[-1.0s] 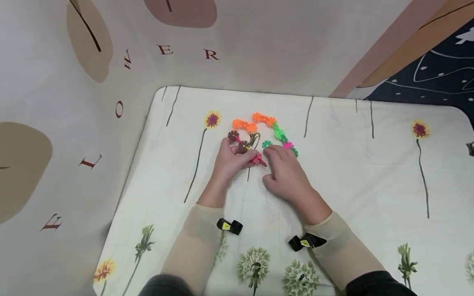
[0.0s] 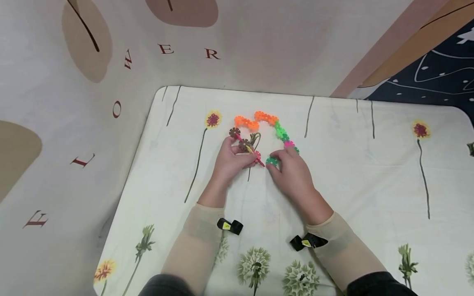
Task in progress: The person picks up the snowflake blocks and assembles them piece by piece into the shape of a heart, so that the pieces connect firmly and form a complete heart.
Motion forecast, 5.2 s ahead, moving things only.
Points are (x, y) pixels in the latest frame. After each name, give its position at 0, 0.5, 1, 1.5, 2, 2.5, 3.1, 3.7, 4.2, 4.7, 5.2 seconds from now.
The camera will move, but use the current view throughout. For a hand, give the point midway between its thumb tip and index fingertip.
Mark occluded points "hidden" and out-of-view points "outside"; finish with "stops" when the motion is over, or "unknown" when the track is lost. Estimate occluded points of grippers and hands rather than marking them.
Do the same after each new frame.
green snowflake block: (272, 162) (270, 166) (266, 168) (264, 169) (263, 171) (262, 166) stops
left hand: (240, 146) (239, 143) (239, 143) (241, 145) (245, 149) (246, 150) (244, 151) (246, 152) (247, 154) stops
right hand: (263, 162) (264, 163) (259, 167) (258, 167) (258, 164) (282, 147) (273, 154) (265, 158) (265, 159) stops

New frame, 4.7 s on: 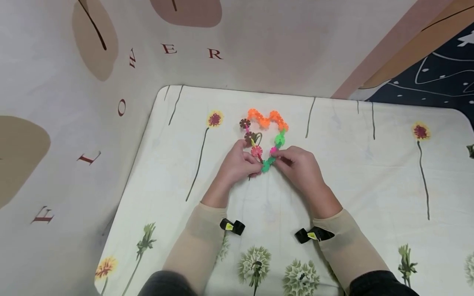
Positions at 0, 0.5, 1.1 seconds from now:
multicolored snowflake block chain: (264, 136) (272, 137) (274, 138)

